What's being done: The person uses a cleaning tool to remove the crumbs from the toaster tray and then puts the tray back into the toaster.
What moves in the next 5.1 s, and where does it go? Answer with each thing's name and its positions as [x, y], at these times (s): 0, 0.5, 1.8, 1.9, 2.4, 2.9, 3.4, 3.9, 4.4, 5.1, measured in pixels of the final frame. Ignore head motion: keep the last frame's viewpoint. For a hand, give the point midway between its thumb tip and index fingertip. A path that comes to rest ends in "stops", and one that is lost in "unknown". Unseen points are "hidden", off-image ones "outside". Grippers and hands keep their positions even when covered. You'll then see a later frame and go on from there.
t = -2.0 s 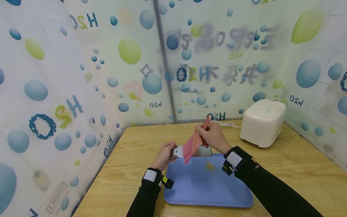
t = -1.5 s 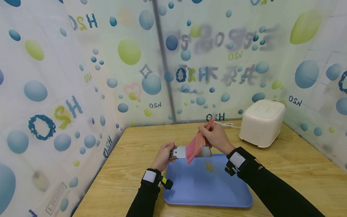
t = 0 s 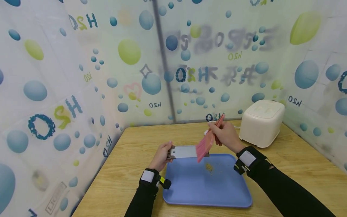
pink hand brush: [208, 140] [212, 140] [215, 137] [215, 137] [215, 137] [214, 133] [195, 135] [187, 137] [189, 140] [191, 140]
right hand: [213, 129] [217, 129] [222, 127] [222, 128] [223, 127] [222, 122] [201, 124] [191, 127] [194, 129] [197, 130]

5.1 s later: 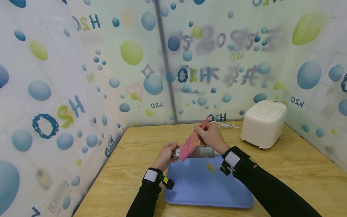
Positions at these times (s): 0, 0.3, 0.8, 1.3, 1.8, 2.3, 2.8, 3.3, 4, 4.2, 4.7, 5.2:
pink hand brush: [192, 140] [196, 141] [200, 141] [204, 140] [210, 140] [214, 139] [216, 139] [217, 137] [218, 139] [218, 138] [218, 134] [198, 136]
right hand: [199, 130] [201, 130] [206, 129] [211, 129] [216, 129] [220, 129] [222, 128] [224, 128] [225, 129] [226, 129] [226, 124] [203, 127]

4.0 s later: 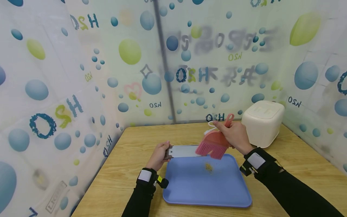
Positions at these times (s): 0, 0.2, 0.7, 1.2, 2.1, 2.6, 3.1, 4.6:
pink hand brush: [216, 139] [217, 138] [216, 133] [196, 135] [188, 139] [190, 140] [193, 139] [209, 139]
right hand: [223, 129] [224, 129] [224, 124] [202, 127] [193, 128] [195, 129] [199, 128] [216, 128]

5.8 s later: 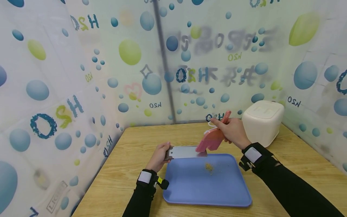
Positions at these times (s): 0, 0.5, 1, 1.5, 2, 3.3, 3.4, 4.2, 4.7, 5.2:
pink hand brush: [215, 135] [215, 136] [215, 137] [214, 131] [197, 133] [192, 141] [193, 141] [205, 141] [211, 141] [214, 141]
right hand: [221, 126] [222, 126] [222, 127] [223, 122] [203, 121] [197, 129] [198, 128] [209, 128] [216, 128] [220, 128]

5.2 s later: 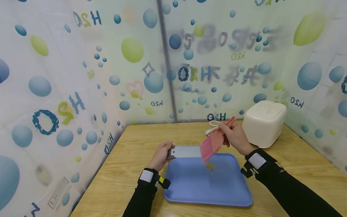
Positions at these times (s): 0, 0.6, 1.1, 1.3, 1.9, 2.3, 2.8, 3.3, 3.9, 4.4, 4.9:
pink hand brush: [216, 140] [221, 140] [223, 139] [222, 138] [206, 129] [199, 131] [191, 136] [191, 139] [193, 140] [195, 142] [195, 142]
metal toaster crumb tray: [188, 152] [187, 152] [186, 151] [185, 151] [184, 151] [183, 153] [180, 153] [180, 152] [182, 149] [188, 147] [205, 145]
left hand: [178, 144] [176, 145] [175, 145] [174, 145] [173, 145] [172, 146] [169, 147] [169, 146] [171, 143] [177, 141] [195, 138]
right hand: [222, 127] [227, 127] [230, 125] [228, 125] [212, 122] [205, 124] [198, 130] [208, 133] [213, 138] [225, 128] [251, 110]

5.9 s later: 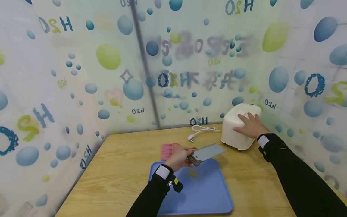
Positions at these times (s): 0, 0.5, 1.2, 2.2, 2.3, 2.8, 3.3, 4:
metal toaster crumb tray: [207, 154] [212, 154] [218, 154] [220, 153] [220, 153] [221, 154] [223, 154] [225, 154]
left hand: [197, 150] [204, 152] [211, 154] [213, 154] [214, 153] [216, 155] stops

